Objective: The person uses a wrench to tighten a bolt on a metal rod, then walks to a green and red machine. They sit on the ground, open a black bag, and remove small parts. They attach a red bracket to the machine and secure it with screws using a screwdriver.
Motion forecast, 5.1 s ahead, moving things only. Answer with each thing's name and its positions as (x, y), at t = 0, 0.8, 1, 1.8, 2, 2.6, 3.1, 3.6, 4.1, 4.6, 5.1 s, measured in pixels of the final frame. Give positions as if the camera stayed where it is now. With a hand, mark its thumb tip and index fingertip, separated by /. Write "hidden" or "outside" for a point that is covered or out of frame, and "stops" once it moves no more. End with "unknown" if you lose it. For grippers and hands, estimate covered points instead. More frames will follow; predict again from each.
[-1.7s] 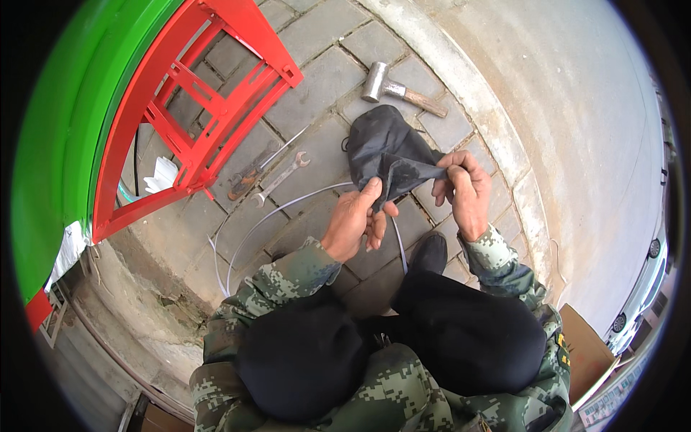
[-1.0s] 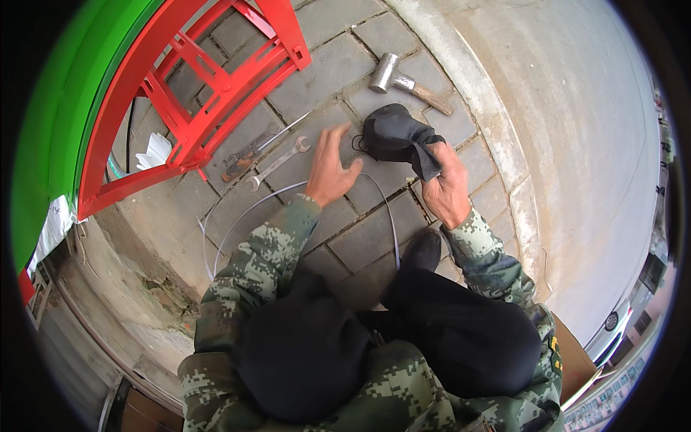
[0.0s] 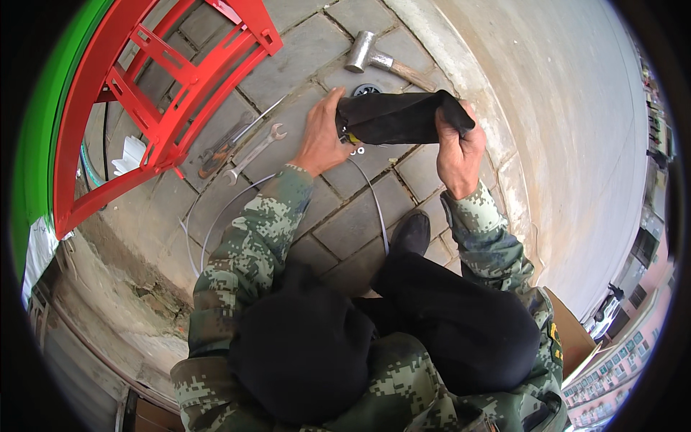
black drawstring bag: (402, 118) (432, 119) (437, 117) (439, 110) (453, 106) (461, 96) (488, 97) (491, 129) (462, 166) (464, 155) (464, 155)
yellow plastic T-shaped fitting: (352, 138) (360, 133) (362, 133) (357, 132) (358, 133) (343, 134) (325, 134) (306, 149) (300, 164) (311, 179) (319, 182)
red knob screw: hidden hidden hidden hidden hidden hidden (396, 114) (396, 114) (396, 114) (400, 114) (415, 97)
left hand: (359, 141)/(341, 88) (362, 140)/(347, 90) (361, 142)/(351, 94) (359, 144)/(356, 108) (360, 144)/(359, 120) (355, 146)/(346, 124) (338, 142)/(329, 123) (315, 155)/(310, 143) (312, 171)/(308, 158) (319, 185)/(315, 171) (319, 191)/(321, 173)
right hand: (437, 111)/(438, 115) (466, 111)/(467, 108) (478, 103)/(473, 97) (487, 99)/(479, 94) (504, 99)/(491, 90) (496, 91)/(486, 88) (528, 96)/(514, 87) (505, 118)/(490, 109) (450, 140)/(469, 144) (414, 117)/(415, 103) (421, 95)/(421, 95)

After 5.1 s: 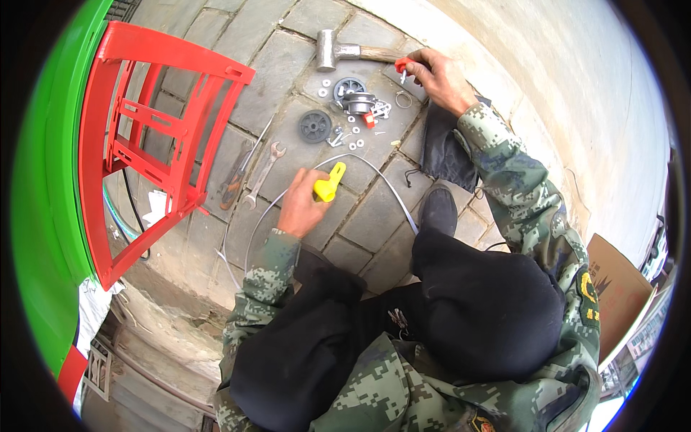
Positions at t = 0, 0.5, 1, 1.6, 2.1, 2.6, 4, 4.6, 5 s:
yellow plastic T-shaped fitting: (328, 185) (342, 181) (333, 177) stops
gray plastic wheel: (314, 126) (314, 126) (318, 126) (307, 124) (308, 123) (232, 135) stops
metal pulley: (358, 103) (358, 103) (361, 101) (375, 97) (409, 75) (420, 95) hidden hidden hidden
red knob screw: (403, 67) (385, 79) hidden hidden (380, 76) stops
silver bolt: (337, 137) (337, 137) (337, 137) (337, 137) (337, 137) (337, 137) (178, 226) (116, 270) (132, 184)
left hand: (329, 196)/(325, 178) (332, 196)/(336, 168) (326, 141)/(313, 105) (317, 135)/(298, 105) (311, 134)/(299, 116) (330, 150)/(331, 138) (174, 240)/(172, 230) (124, 276)/(120, 261) (92, 257)/(92, 230)
right hand: (406, 67)/(408, 64) (389, 81)/(397, 73) (368, 106)/(370, 86) (375, 106)/(379, 92) (411, 68)/(410, 72) (422, 88)/(420, 90) (184, 240)/(168, 234) (110, 289)/(106, 272) (120, 179)/(121, 178)

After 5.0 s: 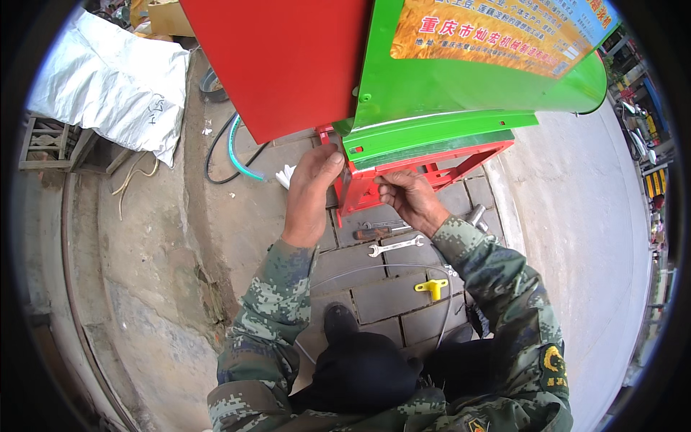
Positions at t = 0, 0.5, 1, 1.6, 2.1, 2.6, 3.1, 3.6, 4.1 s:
silver bolt: (378, 181) hidden hidden (355, 160) (353, 162) (348, 164) stops
left hand: (333, 155)/(339, 148) (338, 158)/(342, 153) (338, 161)/(341, 152) (341, 162)/(344, 153) (347, 165)/(347, 155) (345, 168)/(347, 153) (336, 161)/(346, 150) stops
right hand: (387, 172)/(380, 170) (371, 155)/(361, 145) (371, 157)/(359, 146) (372, 154)/(359, 148) (376, 159)/(367, 150) (375, 159)/(370, 153) (387, 154)/(378, 155) stops

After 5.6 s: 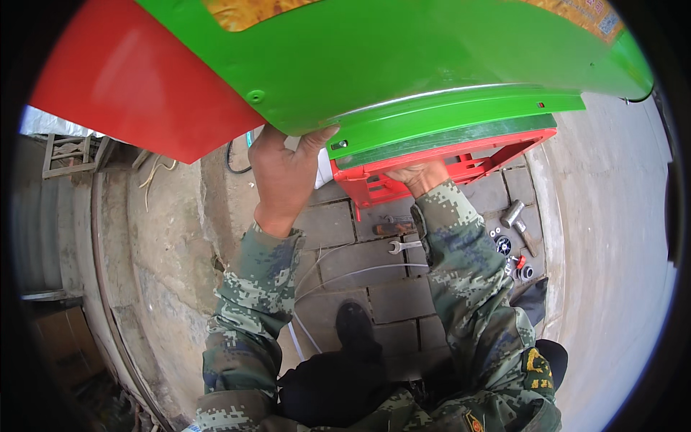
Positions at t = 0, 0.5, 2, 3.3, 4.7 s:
silver bolt: (343, 144) (350, 139) (356, 142) (254, 118) (294, 127)
left hand: (332, 126)/(316, 114) (336, 124)/(324, 108) (338, 140)/(352, 119) (245, 120)/(268, 108) (272, 126)/(297, 109)
right hand: (396, 117)/(385, 119) (387, 140)/(379, 123) (413, 123)/(396, 121) (477, 256)/(482, 253) (392, 153)/(378, 150)

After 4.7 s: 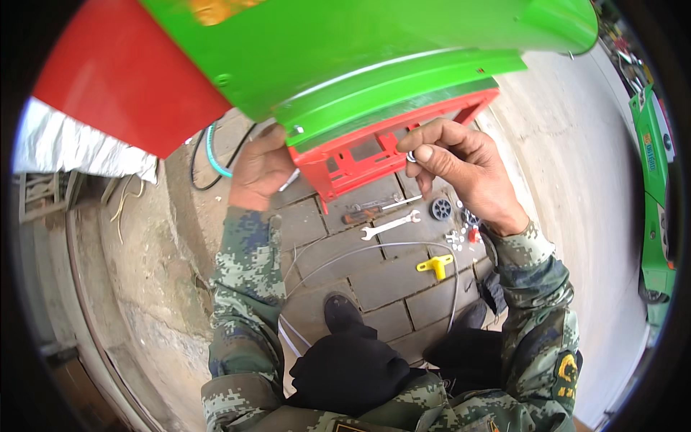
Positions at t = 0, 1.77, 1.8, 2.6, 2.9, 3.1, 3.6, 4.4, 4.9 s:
silver bolt: (298, 130) hidden hidden (314, 133) (315, 134) (315, 135) stops
small silver nut and washer: (412, 157) hidden hidden (315, 134) (314, 137) stops
right hand: (417, 148)/(400, 146) (306, 138)/(314, 131) (305, 138)/(314, 132) (310, 143)/(318, 130) (311, 150)/(322, 138) (317, 147)/(325, 136) (313, 145)/(327, 139) (321, 149)/(322, 136) (345, 151)/(329, 140)

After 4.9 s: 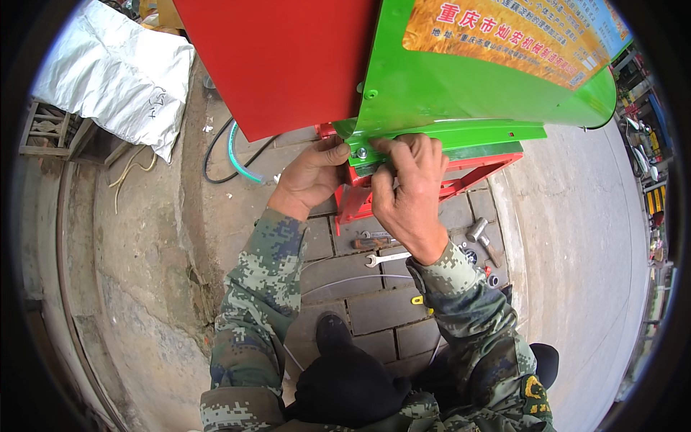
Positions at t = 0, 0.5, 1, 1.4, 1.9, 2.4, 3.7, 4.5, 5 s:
silver bolt: (361, 153) (367, 151) hidden hidden hidden hidden (296, 138) (303, 141) hidden
small silver nut and washer: (361, 154) (368, 152) hidden hidden hidden hidden (310, 140) (310, 140) hidden
left hand: (344, 145)/(358, 131) (346, 144)/(360, 132) (367, 136)/(375, 128) (369, 138)/(377, 129) (358, 137)/(369, 134) (348, 139)/(364, 133) (290, 132)/(303, 124) (292, 135)/(305, 126) (314, 149)/(334, 142)
right hand: (390, 169)/(381, 155) (382, 159)/(377, 150) (371, 144)/(377, 141) (375, 145)/(382, 145) (369, 151)/(375, 147) (368, 152)/(373, 148) (521, 199)/(514, 202) (390, 154)/(399, 151) (344, 146)/(361, 142)

